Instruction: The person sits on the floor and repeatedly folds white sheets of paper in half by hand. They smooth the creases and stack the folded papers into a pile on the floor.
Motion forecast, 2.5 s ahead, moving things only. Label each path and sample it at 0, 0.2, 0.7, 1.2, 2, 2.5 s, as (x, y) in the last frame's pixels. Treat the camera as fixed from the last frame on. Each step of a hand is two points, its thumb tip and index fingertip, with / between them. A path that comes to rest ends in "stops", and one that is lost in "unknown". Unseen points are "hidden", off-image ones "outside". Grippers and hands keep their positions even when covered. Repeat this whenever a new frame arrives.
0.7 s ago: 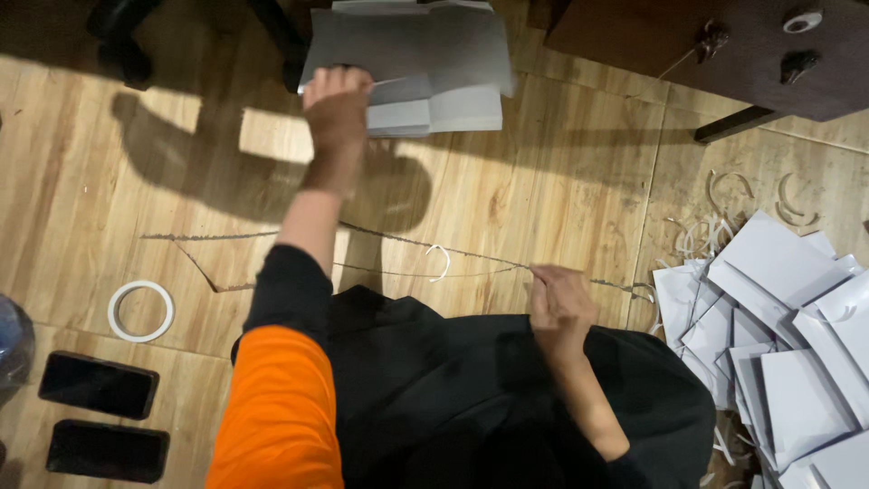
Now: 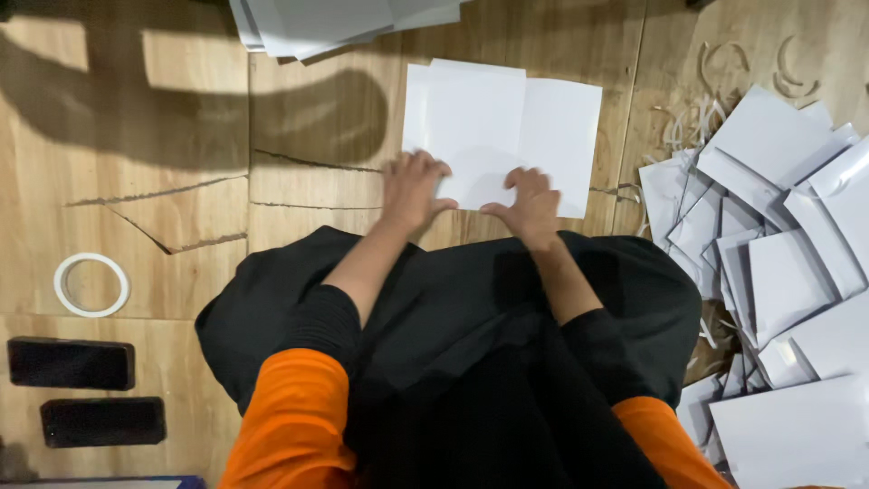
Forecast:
white paper sheet: (500, 139) (501, 132) (493, 151) (491, 160) stops
left hand: (457, 204)/(449, 177) (438, 200)/(434, 144) (487, 135)/(469, 74) (485, 133)/(464, 92) stops
right hand: (484, 209)/(508, 186) (511, 203)/(547, 155) (474, 119)/(481, 85) (540, 100)/(543, 112) (538, 95)/(542, 106) (548, 83)/(551, 96)

